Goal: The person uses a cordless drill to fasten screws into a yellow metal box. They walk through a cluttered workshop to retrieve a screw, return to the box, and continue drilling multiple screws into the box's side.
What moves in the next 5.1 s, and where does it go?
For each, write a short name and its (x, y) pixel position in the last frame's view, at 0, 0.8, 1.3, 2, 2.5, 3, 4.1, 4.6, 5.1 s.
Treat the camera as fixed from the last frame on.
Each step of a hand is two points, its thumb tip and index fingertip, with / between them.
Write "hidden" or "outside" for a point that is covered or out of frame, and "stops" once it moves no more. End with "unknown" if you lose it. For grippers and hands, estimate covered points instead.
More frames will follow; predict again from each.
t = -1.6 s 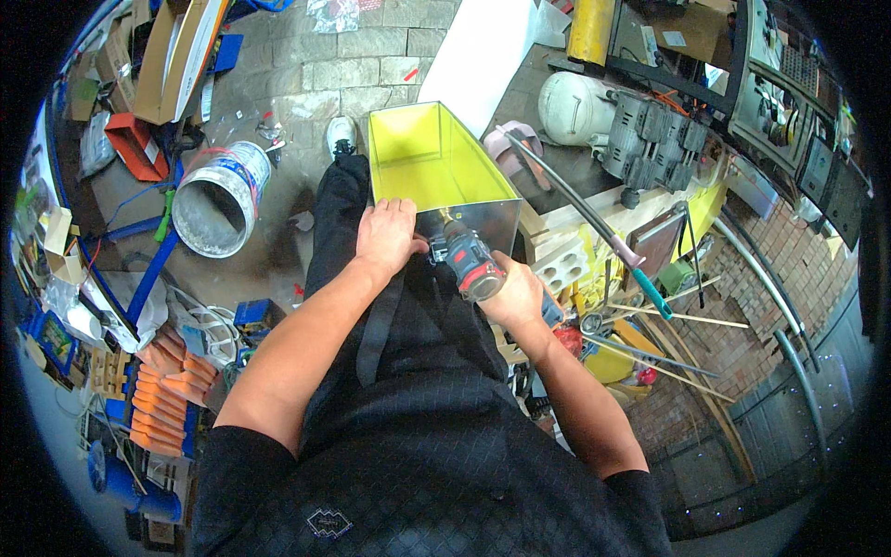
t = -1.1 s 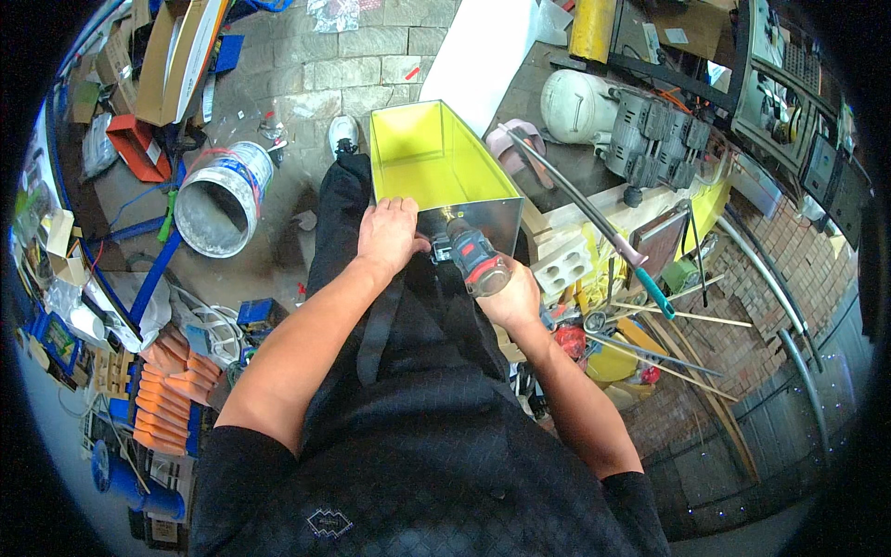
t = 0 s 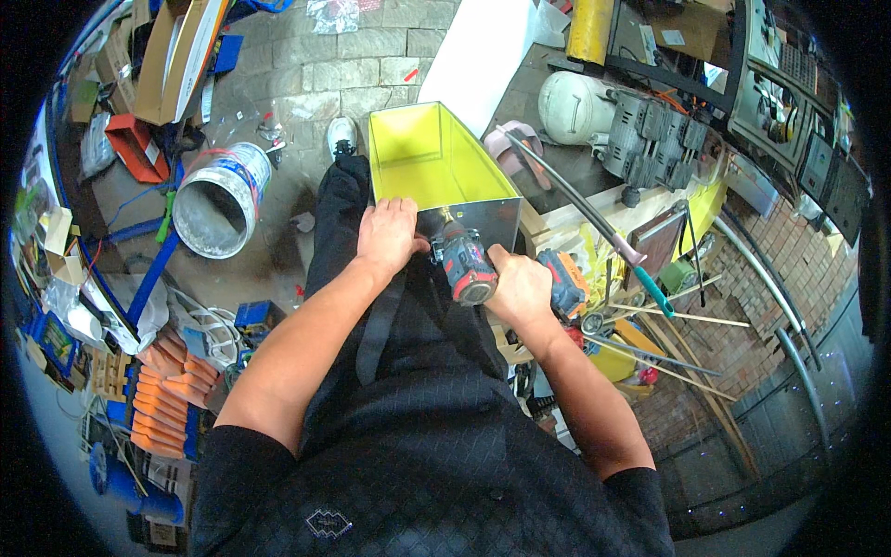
cordless drill: (466, 266) (468, 265) (471, 263) (471, 266) (486, 294) (479, 286) (486, 264) (491, 262) (495, 259)
left hand: (422, 247)/(407, 214) (423, 246)/(406, 215) (421, 246)/(406, 214) (422, 248)/(407, 214) (418, 251)/(402, 216) (419, 210)/(398, 214) (426, 185)/(411, 208) stops
right hand: (476, 275)/(495, 268) (463, 283)/(488, 273) (466, 282)/(487, 269) (468, 284)/(489, 270) (473, 314)/(494, 296) (472, 306)/(492, 286) (489, 283)/(506, 271) (496, 270)/(514, 264) (489, 277)/(510, 268)

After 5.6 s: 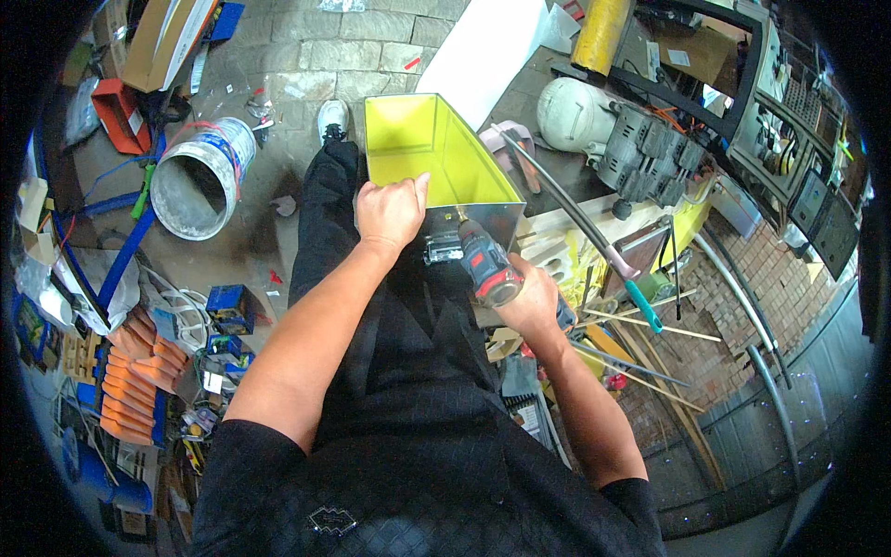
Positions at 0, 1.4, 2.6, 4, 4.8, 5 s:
cordless drill: (489, 266) (486, 274) (484, 275) (473, 296) (451, 285) (444, 283)
metal box with yellow interior: (440, 180) (438, 182) (438, 183) (436, 188) (413, 180) (413, 180)
left hand: (425, 177)/(408, 200) (424, 183)/(408, 206) (422, 186)/(406, 209) (421, 200)/(404, 213) (469, 263)/(460, 290) (463, 260)/(452, 288)
right hand: (482, 286)/(504, 275) (473, 295)/(497, 277) (472, 297)/(485, 284) (463, 313)/(475, 298) (468, 291)/(475, 282) (461, 289)/(467, 282)

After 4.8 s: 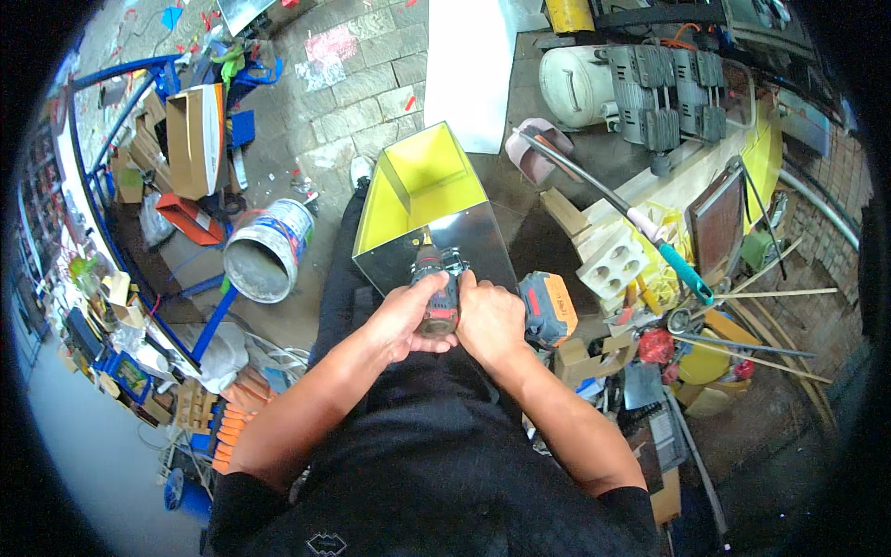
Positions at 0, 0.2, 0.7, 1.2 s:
cordless drill: (441, 299) (434, 299) (422, 283) (418, 276)
left hand: (444, 273)/(453, 302) (438, 271)/(446, 301) (430, 256)/(433, 293) (429, 250)/(426, 291)
right hand: (467, 302)/(475, 292) (459, 301)/(467, 293) (447, 293)/(456, 288) (441, 289)/(449, 286)

